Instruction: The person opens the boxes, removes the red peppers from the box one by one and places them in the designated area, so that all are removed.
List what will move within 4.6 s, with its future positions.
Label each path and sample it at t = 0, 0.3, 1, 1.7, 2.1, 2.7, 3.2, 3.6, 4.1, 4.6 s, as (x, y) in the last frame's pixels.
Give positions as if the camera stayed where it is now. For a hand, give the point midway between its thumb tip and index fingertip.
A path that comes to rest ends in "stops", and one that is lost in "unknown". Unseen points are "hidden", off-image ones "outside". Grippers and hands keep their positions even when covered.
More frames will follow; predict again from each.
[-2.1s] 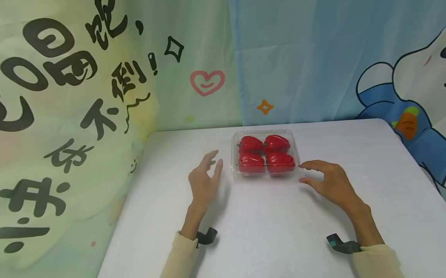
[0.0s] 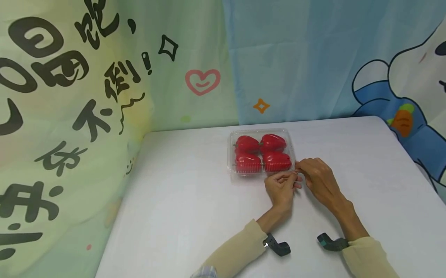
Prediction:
clear plastic clamshell box: (262, 152) (262, 152) (261, 151) (262, 149) (262, 148) (262, 150) (258, 158) stops
left hand: (300, 171) (300, 170) (299, 171) (301, 173) (251, 172) (235, 174) (230, 196) (231, 197) (232, 192) (232, 192)
right hand: (302, 167) (302, 166) (302, 167) (303, 143) (304, 138) (303, 125) (286, 110) (283, 125) (288, 141) (282, 177)

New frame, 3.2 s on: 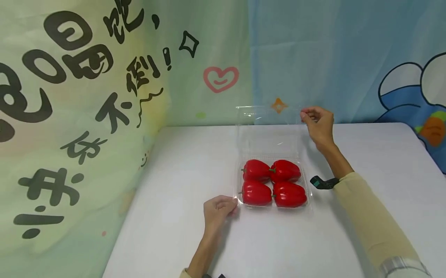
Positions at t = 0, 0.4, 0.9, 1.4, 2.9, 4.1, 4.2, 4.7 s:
right hand: (305, 113) (300, 129) (306, 146) (296, 182) (294, 187) stops

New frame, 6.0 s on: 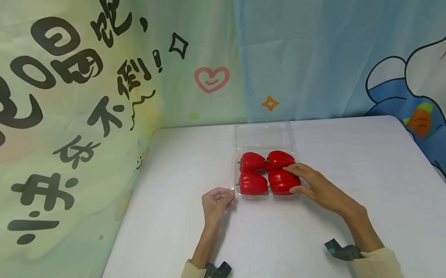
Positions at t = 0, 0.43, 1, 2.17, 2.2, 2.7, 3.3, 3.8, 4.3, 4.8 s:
red bell pepper: (284, 181) (287, 180) (288, 178) (292, 170) (292, 170) (294, 166) (305, 158) (315, 154) (321, 152) (323, 149)
right hand: (290, 179) (292, 177) (293, 176) (299, 169) (299, 169) (303, 165) (313, 159) (325, 154) (331, 151) (332, 147)

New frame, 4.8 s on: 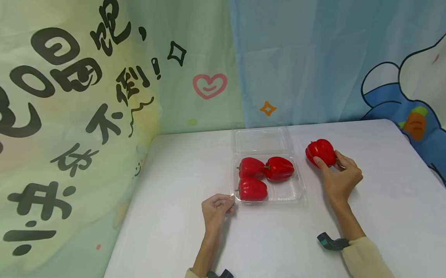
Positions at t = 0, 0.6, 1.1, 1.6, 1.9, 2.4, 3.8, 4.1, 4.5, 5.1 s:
red bell pepper: (321, 153) (320, 146) (318, 143) (317, 142) (315, 141) stops
right hand: (330, 151) (329, 144) (326, 142) (325, 141) (322, 140) (319, 142) (323, 145) (327, 144) (325, 144) (305, 153)

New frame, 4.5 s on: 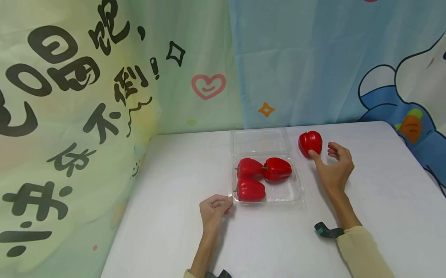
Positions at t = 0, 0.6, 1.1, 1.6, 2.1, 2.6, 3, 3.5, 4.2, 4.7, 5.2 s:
red bell pepper: (277, 170) (277, 170) (277, 170) (278, 169) (277, 169) (278, 170) (279, 170) (281, 168) (281, 168) (283, 169) (287, 167)
right hand: (323, 146) (303, 154) (289, 161) (282, 167) (281, 167) (281, 170) (281, 170) (282, 168) (282, 167) (284, 168) (288, 166)

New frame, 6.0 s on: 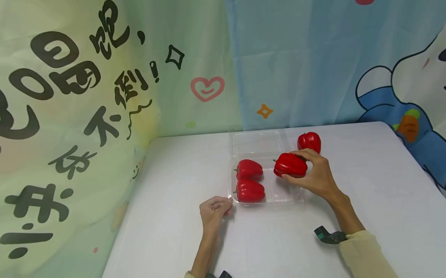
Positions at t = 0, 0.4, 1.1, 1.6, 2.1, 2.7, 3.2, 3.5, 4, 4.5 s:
red bell pepper: (291, 165) (295, 163) (311, 159) (325, 159) (338, 159) (340, 157) (341, 149) (337, 144) stops
right hand: (292, 163) (297, 161) (313, 157) (327, 156) (342, 155) (345, 154) (345, 146) (342, 141) stops

